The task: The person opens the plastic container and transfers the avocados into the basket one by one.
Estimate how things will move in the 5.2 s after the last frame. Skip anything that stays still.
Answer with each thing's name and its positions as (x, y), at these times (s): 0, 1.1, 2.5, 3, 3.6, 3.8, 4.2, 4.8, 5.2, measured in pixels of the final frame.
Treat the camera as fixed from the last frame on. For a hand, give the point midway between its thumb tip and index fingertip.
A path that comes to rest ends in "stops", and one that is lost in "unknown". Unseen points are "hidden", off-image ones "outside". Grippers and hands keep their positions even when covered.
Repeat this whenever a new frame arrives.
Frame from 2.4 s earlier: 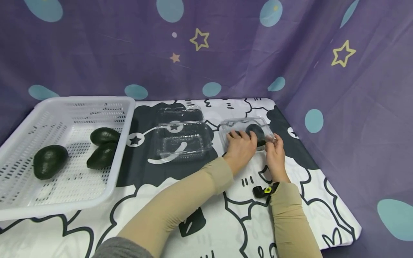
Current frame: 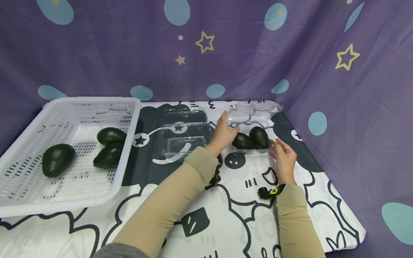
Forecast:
dark green avocado: (243, 141) (243, 141) (244, 141) (243, 137) (243, 133) (242, 133) (241, 132) (239, 130) (236, 130)
left hand: (227, 117) (228, 121) (240, 144) (241, 137) (242, 133) (241, 132) (241, 132) (238, 130) (235, 130)

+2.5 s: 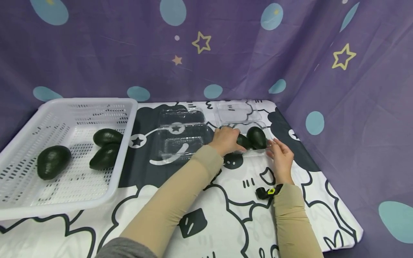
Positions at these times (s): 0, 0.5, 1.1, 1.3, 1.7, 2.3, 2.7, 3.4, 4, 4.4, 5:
dark green avocado: (241, 141) (241, 137) (240, 134) (240, 133) (238, 132) (236, 131) (233, 130) (231, 132) (228, 132) (225, 133) (216, 137)
left hand: (237, 144) (239, 137) (239, 133) (238, 133) (238, 132) (235, 131) (232, 130) (229, 132) (227, 133) (224, 133) (217, 138)

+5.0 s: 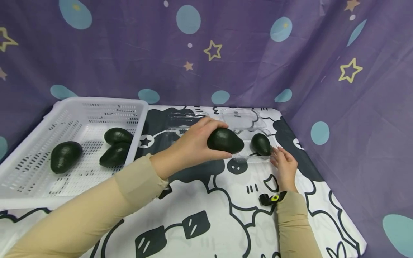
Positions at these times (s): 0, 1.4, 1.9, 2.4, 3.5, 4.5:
dark green avocado: (225, 140) (198, 135) (186, 134) (170, 129) (120, 110) (109, 116)
left hand: (225, 141) (199, 137) (186, 135) (172, 129) (120, 108) (106, 116)

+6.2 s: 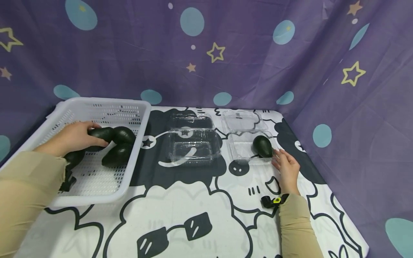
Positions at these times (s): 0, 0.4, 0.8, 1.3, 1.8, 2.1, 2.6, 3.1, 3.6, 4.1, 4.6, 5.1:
dark green avocado: (99, 136) (102, 141) (104, 142) stops
left hand: (98, 135) (101, 140) (102, 141) (102, 141) (103, 142) (103, 142) (103, 142) (102, 141) (103, 139) (103, 133) (109, 125) (119, 116)

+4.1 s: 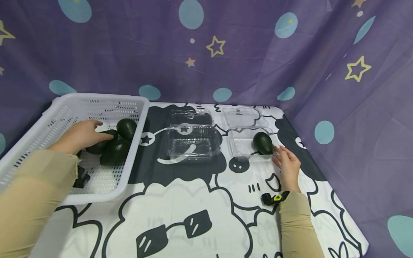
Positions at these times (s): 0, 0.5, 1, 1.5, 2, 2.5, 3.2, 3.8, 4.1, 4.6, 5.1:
left hand: (100, 131) (106, 122) (116, 113) (126, 106) (138, 100) (151, 98) (165, 103) (177, 108) (183, 110) (194, 113) (205, 117)

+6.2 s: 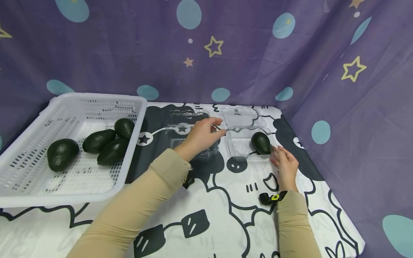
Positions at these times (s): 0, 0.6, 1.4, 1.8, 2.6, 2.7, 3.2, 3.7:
left hand: (220, 125) (227, 132) (239, 136) (245, 137) (249, 136) (250, 136) (254, 135) (257, 136)

